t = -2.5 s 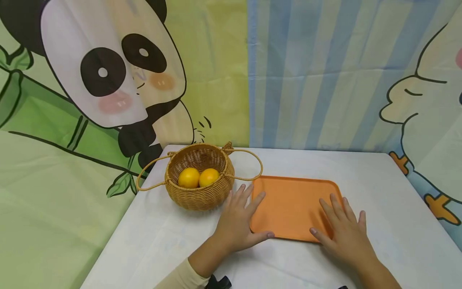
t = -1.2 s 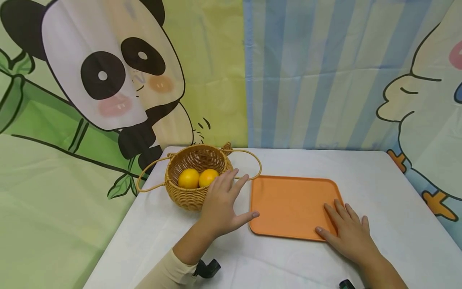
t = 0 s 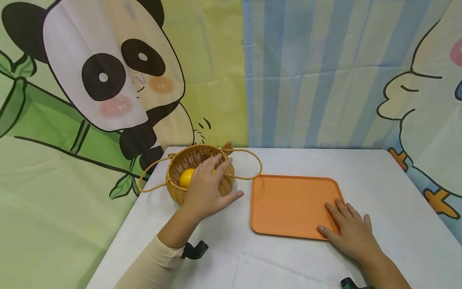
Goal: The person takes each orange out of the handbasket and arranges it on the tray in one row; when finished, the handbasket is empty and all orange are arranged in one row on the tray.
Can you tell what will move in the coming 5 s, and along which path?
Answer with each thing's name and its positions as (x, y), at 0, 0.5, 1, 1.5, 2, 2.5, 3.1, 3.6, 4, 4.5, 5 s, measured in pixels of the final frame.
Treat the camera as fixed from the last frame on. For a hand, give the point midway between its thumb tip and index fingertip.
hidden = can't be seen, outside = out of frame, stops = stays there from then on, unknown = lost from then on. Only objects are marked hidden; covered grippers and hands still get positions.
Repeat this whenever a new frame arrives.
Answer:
left hand: (235, 176) (229, 173) (224, 168) (217, 161) (213, 164) (211, 175) stops

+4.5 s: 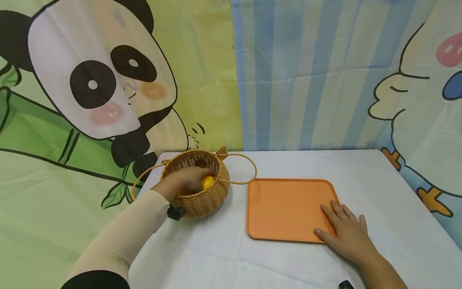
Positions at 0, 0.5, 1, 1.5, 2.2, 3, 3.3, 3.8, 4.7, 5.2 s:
orange: (206, 183) (205, 180) (204, 176) (206, 166) (226, 171) (245, 184) (249, 187) (259, 195) (268, 204) (267, 207)
left hand: (208, 183) (207, 181) (205, 176) (205, 164) (226, 170) (246, 182) (250, 185) (260, 192) (269, 203) (268, 205)

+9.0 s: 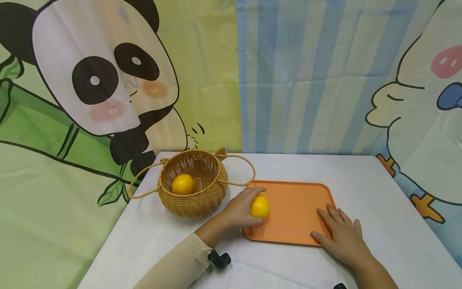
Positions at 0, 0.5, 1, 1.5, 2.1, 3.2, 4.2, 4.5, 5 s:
left hand: (263, 205) (267, 204) (270, 203) (269, 198) (255, 185) (219, 162) (203, 165) (201, 168) (198, 174)

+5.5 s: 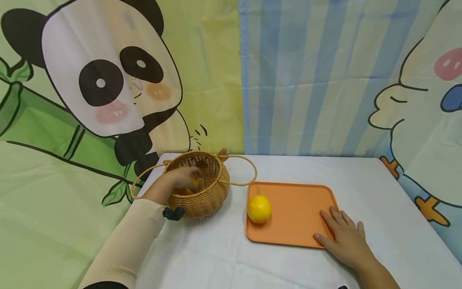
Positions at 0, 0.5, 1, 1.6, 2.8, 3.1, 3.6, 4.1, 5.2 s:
orange: (189, 187) (193, 185) (197, 183) (200, 178) (210, 167) (214, 166) (224, 164) (237, 165) (269, 177)
left hand: (198, 184) (196, 183) (200, 182) (201, 177) (210, 164) (214, 163) (224, 162) (236, 164) (268, 177)

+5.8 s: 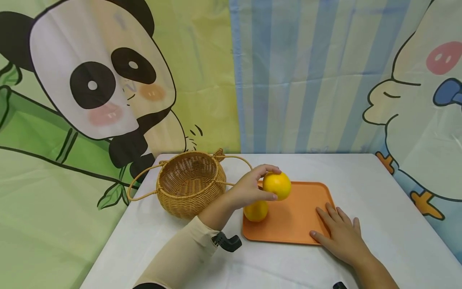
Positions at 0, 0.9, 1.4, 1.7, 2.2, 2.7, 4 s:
orange: (276, 185) (295, 198) (299, 203) (299, 206) (299, 210) (298, 212) (299, 214)
left hand: (278, 186) (298, 198) (301, 205) (302, 207) (302, 211) stops

